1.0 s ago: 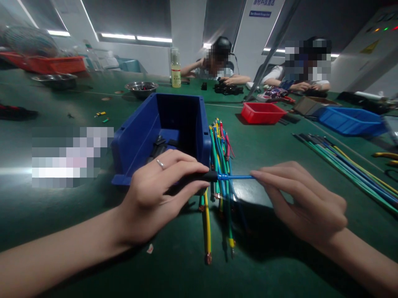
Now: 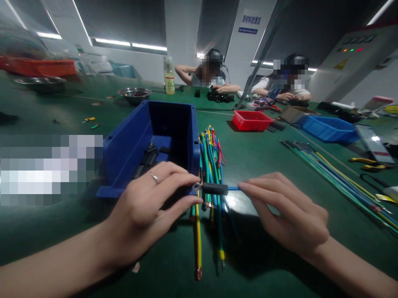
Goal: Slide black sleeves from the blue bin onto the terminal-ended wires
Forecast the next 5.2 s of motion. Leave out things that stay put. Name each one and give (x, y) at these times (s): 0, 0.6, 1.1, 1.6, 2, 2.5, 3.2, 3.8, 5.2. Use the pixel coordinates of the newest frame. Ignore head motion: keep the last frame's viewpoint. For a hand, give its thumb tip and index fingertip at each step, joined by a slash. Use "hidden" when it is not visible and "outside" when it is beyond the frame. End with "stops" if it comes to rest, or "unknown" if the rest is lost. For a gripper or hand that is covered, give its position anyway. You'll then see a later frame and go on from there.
thin blue wire with ring terminal: (235, 189) (235, 192) (247, 161) (250, 171) (247, 165) (239, 162) (286, 155) (300, 156) hidden
black sleeve: (215, 190) (210, 194) (235, 153) (239, 163) (236, 154) (236, 153) (272, 144) (285, 144) hidden
left hand: (194, 199)/(198, 181) (190, 201)/(200, 188) (192, 195)/(174, 183) (195, 196)/(179, 194) (185, 186)/(187, 189) (190, 193)/(173, 204) (187, 190)/(180, 200) (184, 190)/(186, 191) (192, 196)/(190, 193)
right hand: (249, 191)/(237, 188) (248, 198)/(223, 189) (253, 167)/(243, 163) (250, 177)/(239, 168) (253, 171)/(249, 167) (243, 174)/(235, 170) (293, 157)/(290, 159) (301, 159)/(302, 160) (236, 171)/(232, 169)

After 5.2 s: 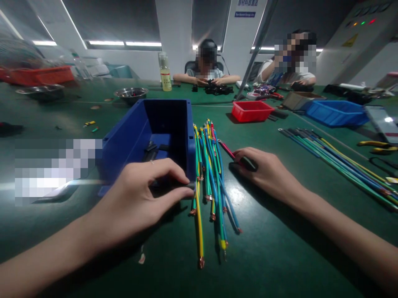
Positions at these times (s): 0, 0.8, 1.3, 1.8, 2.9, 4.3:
red wire with ring terminal: (234, 156) (241, 165) (226, 179) (224, 183) (221, 185) (217, 189)
black sleeve: (188, 185) (180, 186) (181, 186) (184, 187) (192, 187) (202, 190)
left hand: (190, 192)/(187, 189) (185, 192)/(187, 187) (190, 191)/(189, 183) (192, 191)/(190, 184) (193, 193)/(193, 178) (195, 195)/(199, 185)
right hand: (235, 165)/(233, 163) (245, 173)/(235, 167) (242, 184)/(225, 176) (241, 188)/(223, 179) (246, 194)/(220, 180) (241, 200)/(215, 182)

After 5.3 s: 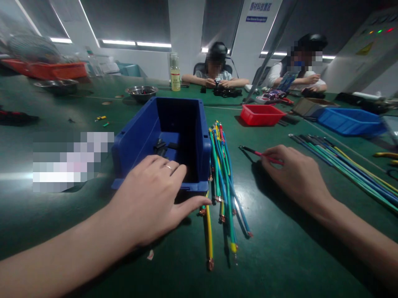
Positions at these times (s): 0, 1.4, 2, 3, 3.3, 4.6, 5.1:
red wire with ring terminal: (267, 157) (276, 154) hidden hidden hidden (289, 153) (289, 153)
black sleeve: (249, 150) (264, 147) hidden hidden hidden (273, 144) (273, 144)
large blue bin: (167, 143) (168, 135) (163, 147) (162, 154) (161, 156) (168, 145) (166, 146)
small red bin: (262, 115) (262, 115) (250, 111) (145, 84) (131, 76) (241, 112) (241, 112)
left hand: (210, 199)/(183, 183) (196, 200)/(195, 208) (195, 204)/(189, 208) (197, 206)/(190, 205) (197, 206)/(190, 205) (197, 201)/(194, 206) (199, 204)/(193, 206)
right hand: (263, 158)/(264, 157) (276, 160)/(271, 157) (247, 111)/(250, 111) (181, 101)/(187, 106) (172, 90)/(180, 101) (282, 125)/(286, 122) (276, 132)/(279, 126)

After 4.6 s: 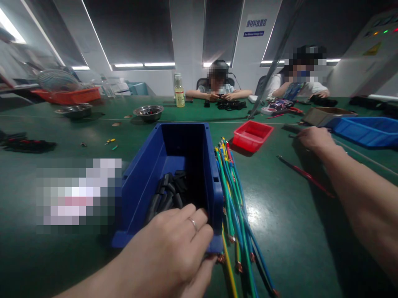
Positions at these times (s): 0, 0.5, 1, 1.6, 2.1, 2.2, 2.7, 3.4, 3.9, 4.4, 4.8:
small red bin: (252, 137) (252, 137) (252, 137) (252, 137) (252, 137) (252, 137) (252, 137) (265, 135) (275, 137) stops
left hand: (208, 247)/(205, 256) (210, 251)/(204, 255) (212, 255)/(204, 252) (211, 252)/(204, 252) (209, 250)/(204, 250) (209, 249)/(205, 250) (210, 253)/(206, 243) (210, 248)/(201, 244) (215, 246)/(201, 235) (218, 249)/(205, 234) (204, 237)/(203, 239)
right hand: (293, 139)/(297, 135) (288, 146)/(290, 140) (279, 106)/(279, 104) (289, 149)/(302, 154) (325, 173)/(330, 174) (326, 175)/(330, 176) (233, 127)/(207, 125) (265, 127)/(270, 128) (320, 169)/(332, 179) (266, 182)/(256, 169) (250, 197)/(239, 189)

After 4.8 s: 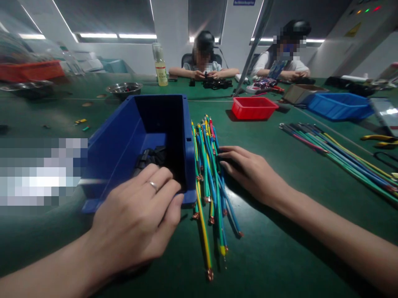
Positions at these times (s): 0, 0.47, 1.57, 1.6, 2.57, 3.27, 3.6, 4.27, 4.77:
thick blue wire with terminal: hidden (234, 172) (245, 153) (247, 154) (251, 144) (270, 153) (244, 166) (238, 180) (245, 170)
wide black sleeve: hidden hidden hidden hidden (172, 190) (168, 173) (173, 179) (181, 193) (192, 177)
left hand: (175, 196)/(177, 200) (175, 196)/(185, 190) (173, 201)/(181, 197) (172, 201)/(181, 197) (169, 198)/(181, 184) (168, 178)/(175, 160) (177, 183)/(179, 167) (181, 197)/(189, 178) (185, 196)/(174, 174)
right hand: (225, 164)/(217, 159) (234, 160)/(231, 151) (243, 155)/(243, 144) (244, 156)/(243, 144) (245, 149)/(250, 124) (261, 159)/(256, 157) (247, 167)/(241, 165) (243, 179)/(234, 176) (249, 171)/(243, 169)

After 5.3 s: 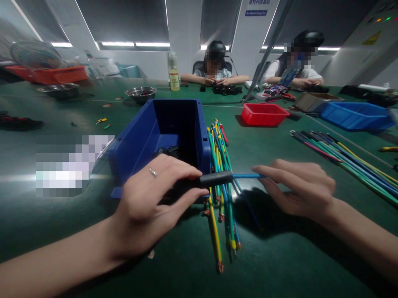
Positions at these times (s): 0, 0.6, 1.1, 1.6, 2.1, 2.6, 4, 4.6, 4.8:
thick blue wire with terminal: (256, 175) (252, 181) (268, 163) (273, 152) (271, 153) (285, 170) (324, 165) (347, 170) (347, 170)
wide black sleeve: (216, 179) (218, 184) (233, 159) (247, 138) (253, 137) (251, 136) (287, 135) hidden hidden
left hand: (200, 189)/(199, 178) (199, 192)/(202, 182) (204, 190)/(194, 169) (210, 200)/(188, 195) (209, 201)/(187, 196) (207, 198)/(190, 195) (191, 197)/(208, 195) (194, 198)/(211, 200) (197, 198)/(209, 200)
right hand: (260, 176)/(252, 173) (256, 182)/(247, 178) (270, 165)/(264, 160) (269, 155)/(269, 153) (266, 155)/(274, 156) (266, 161)/(273, 163) (316, 158)/(327, 161) (242, 149)/(240, 145) (238, 153)/(226, 138)

